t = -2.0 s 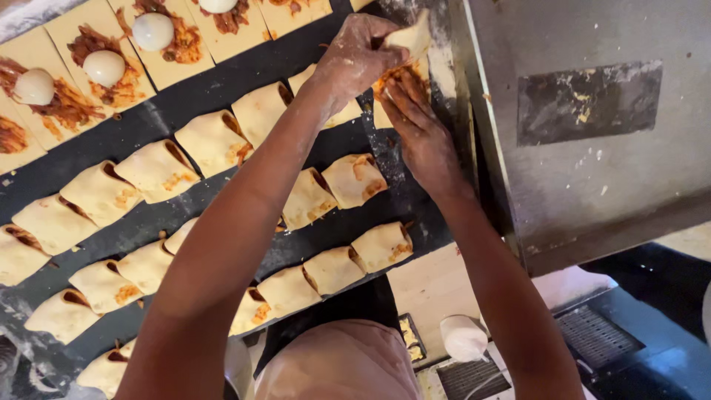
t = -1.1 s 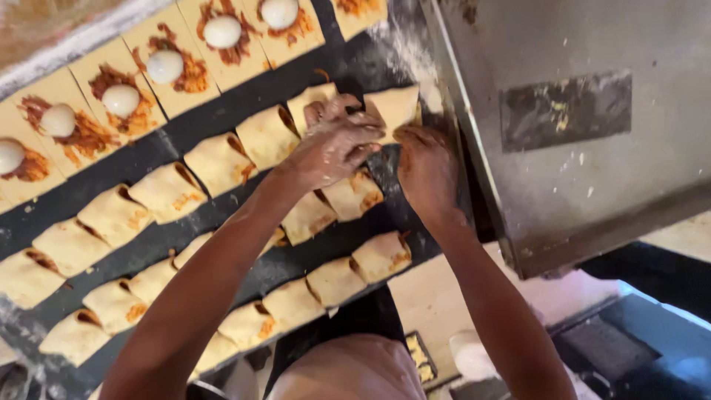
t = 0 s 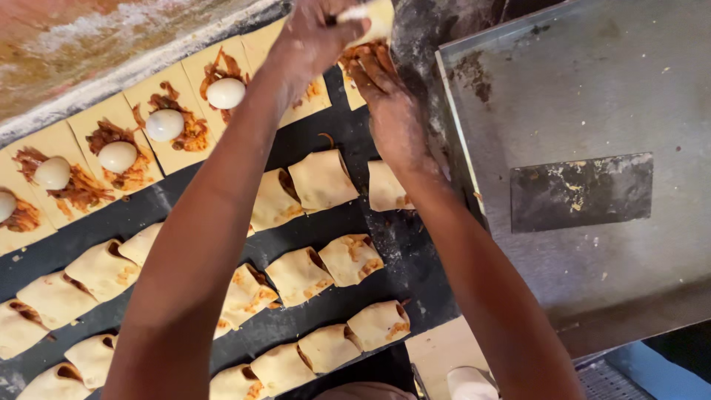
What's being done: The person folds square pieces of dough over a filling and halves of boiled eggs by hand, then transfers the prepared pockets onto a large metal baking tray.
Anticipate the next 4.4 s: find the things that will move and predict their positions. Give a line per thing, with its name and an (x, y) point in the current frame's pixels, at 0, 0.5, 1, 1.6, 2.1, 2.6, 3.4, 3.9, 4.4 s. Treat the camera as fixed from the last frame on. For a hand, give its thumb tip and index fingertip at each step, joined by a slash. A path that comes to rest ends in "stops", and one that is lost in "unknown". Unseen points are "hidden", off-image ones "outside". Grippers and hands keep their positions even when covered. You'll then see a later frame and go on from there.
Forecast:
filled dough pocket: (366, 47) (367, 66) (374, 78) (343, 189) (334, 235) (381, 117) (389, 100) stops
left hand: (361, 24)/(350, 13) (357, 124)/(369, 94) (379, 86)/(348, 28) (361, 203)/(343, 155) (347, 239)/(333, 202) (395, 120)/(378, 75) outside outside outside
right hand: (377, 95)/(350, 61) (397, 124)/(378, 92) (406, 121)/(392, 91) (357, 172)/(365, 153) (351, 192)/(348, 196) (433, 200)/(419, 180) (209, 361)/(206, 328) outside outside

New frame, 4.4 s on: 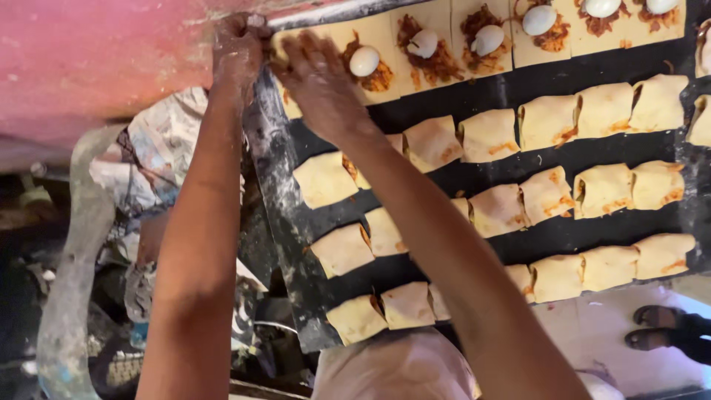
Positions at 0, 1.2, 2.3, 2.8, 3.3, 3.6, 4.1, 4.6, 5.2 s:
filled dough pocket: (300, 72) (282, 74) (287, 99) (258, 82) stops
filled dough pocket: (364, 62) (364, 62) (327, 60) (330, 35) (315, 33) (321, 58) (319, 60) (329, 50) (329, 50)
filled dough pocket: (422, 46) (422, 46) (422, 46) (422, 46) (422, 46) (422, 46) (422, 46) (374, 15) (378, 20)
left hand: (252, 32)/(258, 22) (276, 27)/(273, 24) (277, 104)/(272, 105) (333, 9)/(325, 6) outside (334, 32)/(324, 29) (337, 117)/(327, 82) outside outside
right hand: (301, 90)/(274, 65) (297, 116)/(270, 98) (323, 90)/(304, 74) (323, 70)/(313, 53) (340, 81)/(308, 66) (355, 48)/(340, 55) (358, 100)/(339, 89) (362, 26)/(346, 1) (401, 58)/(361, 35)

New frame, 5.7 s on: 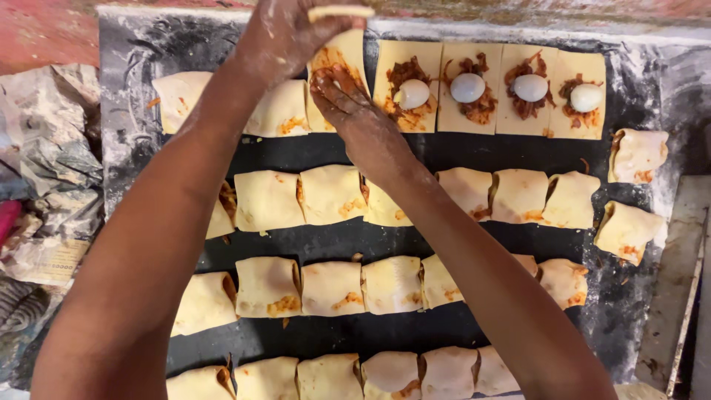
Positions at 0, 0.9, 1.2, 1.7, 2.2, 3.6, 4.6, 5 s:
filled dough pocket: (338, 72) (345, 89) stops
filled dough pocket: (469, 88) (469, 88) (469, 88) (469, 88) (469, 88) (483, 65) (491, 65) (486, 86)
left hand: (357, 31)/(351, 14) (359, 51)/(345, 49) (406, 50)/(384, 38) (444, 57)/(422, 39) (426, 66)/(426, 44) (427, 30)/(415, 30) (495, 37)/(482, 35) (456, 159)/(459, 107)
right hand: (353, 124)/(314, 88) (397, 111)/(388, 66) (395, 112)/(388, 82) (409, 129)/(384, 103) (435, 114)/(413, 107) (461, 80)/(465, 41) (474, 122)/(443, 93) (501, 135)/(485, 119)

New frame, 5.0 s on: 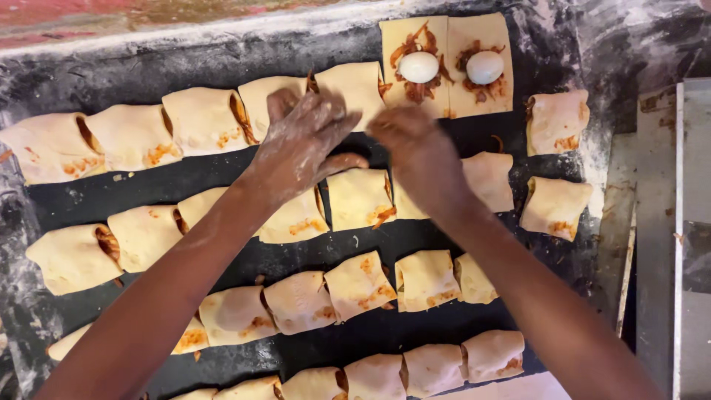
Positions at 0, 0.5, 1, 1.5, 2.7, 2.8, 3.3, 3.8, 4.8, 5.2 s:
filled dough pocket: (417, 68) (412, 74) (424, 70) (429, 67) (391, 89) stops
filled dough pocket: (481, 67) (481, 67) (481, 67) (481, 67) (494, 49) (491, 53) (494, 54) (490, 86) (469, 80) (469, 89)
left hand: (362, 168)/(356, 112) (368, 54)/(356, 44) (423, 39)/(408, 13) (470, 20)/(458, 4) (469, 22)/outside (471, 26)/outside (524, 27)/(499, 17) (503, 80)/(486, 73) (466, 94)/(465, 58) (484, 101)/(481, 46)
right hand: (399, 138)/(376, 124) (417, 76)/(406, 51) (422, 122)/(403, 85) (440, 125)/(400, 93) (475, 96)/(471, 69) (474, 104)/(469, 76) (494, 108)/(458, 79) (538, 81)/(517, 73) (523, 117)/(508, 108) (507, 187)/(514, 157)

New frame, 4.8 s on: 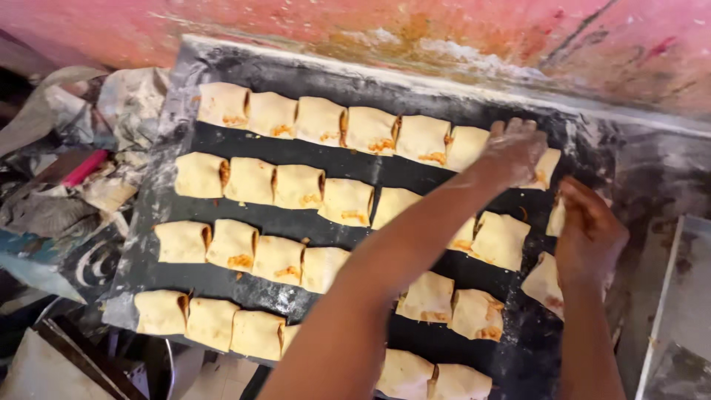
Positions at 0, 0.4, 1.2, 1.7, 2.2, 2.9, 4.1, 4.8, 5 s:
filled dough pocket: (535, 167) (531, 170) (271, 348) (317, 375) outside outside outside stops
filled dough pocket: (404, 376) (404, 376) (404, 376) (404, 376) (404, 376) (404, 376) (351, 356) outside outside
left hand: (530, 177)/(537, 150) (542, 182)/(550, 141) (277, 340)/(268, 304) (341, 365)/(315, 308) outside outside (343, 373)/(355, 318) outside/(383, 392) outside
right hand: (571, 200)/(559, 188) (541, 247)/(554, 226) (287, 313)/(290, 317) (351, 368)/(344, 355) outside outside outside outside/(429, 382) outside

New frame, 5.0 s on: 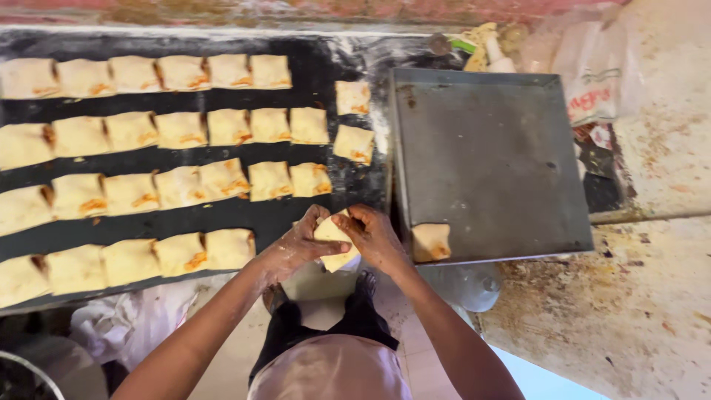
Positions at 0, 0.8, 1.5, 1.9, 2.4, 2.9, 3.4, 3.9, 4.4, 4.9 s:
filled dough pocket: (337, 241) (457, 244) (459, 228) stops
filled dough pocket: (311, 179) (311, 179) (294, 180) (326, 182) (416, 190) (415, 191) (407, 188) (410, 189) (410, 189) hidden
filled dough pocket: (270, 180) (270, 180) (270, 180) (270, 180) (270, 180) (270, 180) (270, 180) (255, 179) (263, 185) (401, 178)
left hand: (347, 248)/(333, 224) (471, 243)/(447, 216) (296, 195)/(285, 166) (329, 196)/(318, 167) (418, 204)/(411, 175) (412, 203)/(404, 152) (379, 173)/(376, 160) (257, 189)/(249, 157) (264, 196)/(254, 171) (394, 194)/(387, 164)
right hand: (335, 218)/(343, 224) (469, 246)/(471, 214) (432, 205)/(435, 176) (364, 193)/(367, 166) (414, 170)/(415, 185) (421, 196)/(415, 184) (417, 180)/(413, 172) (421, 167)/(419, 161) (393, 177)/(390, 169) (391, 162)/(398, 164)

